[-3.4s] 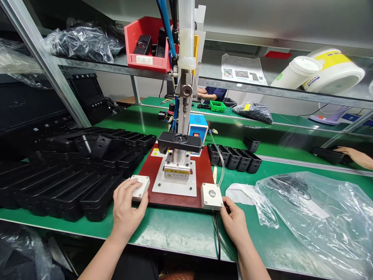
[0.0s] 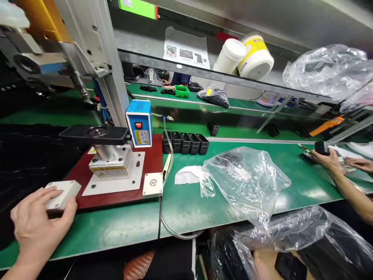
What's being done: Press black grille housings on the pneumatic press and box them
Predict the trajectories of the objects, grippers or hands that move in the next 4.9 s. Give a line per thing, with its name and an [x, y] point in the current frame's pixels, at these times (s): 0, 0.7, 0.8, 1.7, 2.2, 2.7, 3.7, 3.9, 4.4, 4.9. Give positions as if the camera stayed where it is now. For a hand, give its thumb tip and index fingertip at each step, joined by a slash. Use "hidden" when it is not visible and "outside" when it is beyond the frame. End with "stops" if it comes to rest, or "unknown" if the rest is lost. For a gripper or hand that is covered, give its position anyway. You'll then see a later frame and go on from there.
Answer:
black plastic housing shell: hidden [177, 199] [134, 227] [93, 190] [103, 127] [113, 133] stops

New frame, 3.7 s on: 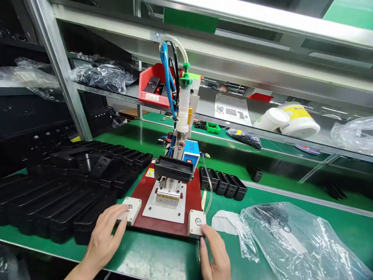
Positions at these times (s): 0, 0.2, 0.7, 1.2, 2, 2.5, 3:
black ribbed grille cover: [173, 175] [173, 175] [173, 175] [174, 173] [171, 170] [182, 255] [184, 264]
black plastic housing shell: [174, 166] [174, 166] [175, 167] [173, 167] [170, 163] [181, 244] [187, 258]
left hand: [124, 217]/[128, 205] [124, 218]/[127, 207] [175, 170]/[169, 155] [176, 170]/[168, 157] [173, 168]/[163, 155] outside/[186, 228] outside/[197, 251]
right hand: [205, 240]/[203, 226] [204, 242]/[202, 228] [214, 246]/[210, 238] [210, 226]/[205, 219] [210, 226]/[205, 221] [200, 242]/[196, 225] [187, 256]/[189, 235]

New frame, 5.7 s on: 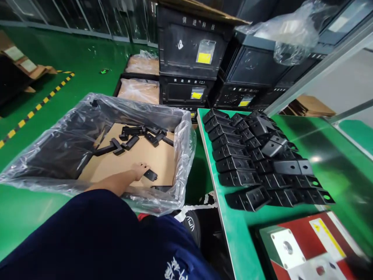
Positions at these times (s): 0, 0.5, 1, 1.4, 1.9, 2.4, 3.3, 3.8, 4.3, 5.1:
black ribbed grille cover: [150, 174] [158, 152] outside outside outside outside outside hidden outside outside
left hand: [153, 169]/[151, 166] [156, 154]/[153, 151] outside outside outside unknown

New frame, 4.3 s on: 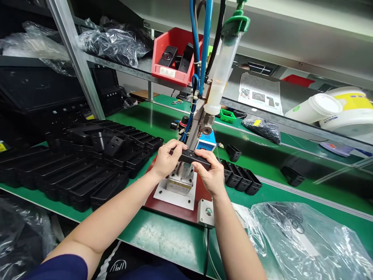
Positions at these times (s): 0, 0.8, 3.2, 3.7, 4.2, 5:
thin black ring: hidden hidden hidden [277, 231] [272, 224] [214, 167]
left hand: [183, 143]/[187, 149] [179, 148]/[185, 152] [140, 200]/[144, 192] stops

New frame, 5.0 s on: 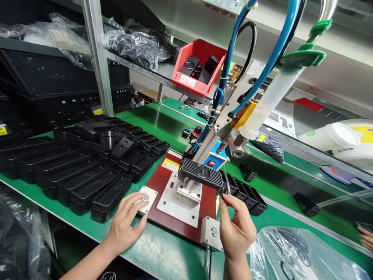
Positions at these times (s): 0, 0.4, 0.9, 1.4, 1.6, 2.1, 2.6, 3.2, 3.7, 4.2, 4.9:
thin black ring: [226, 185] [225, 189] [201, 171] hidden hidden hidden [202, 172] stops
right hand: [223, 201]/[223, 198] [226, 205]/[229, 203] [205, 181]/[201, 178] [194, 181]/[194, 169] [194, 180]/[195, 170] [193, 180]/[197, 167] [207, 238]/[207, 226] [214, 240]/[211, 237] unknown

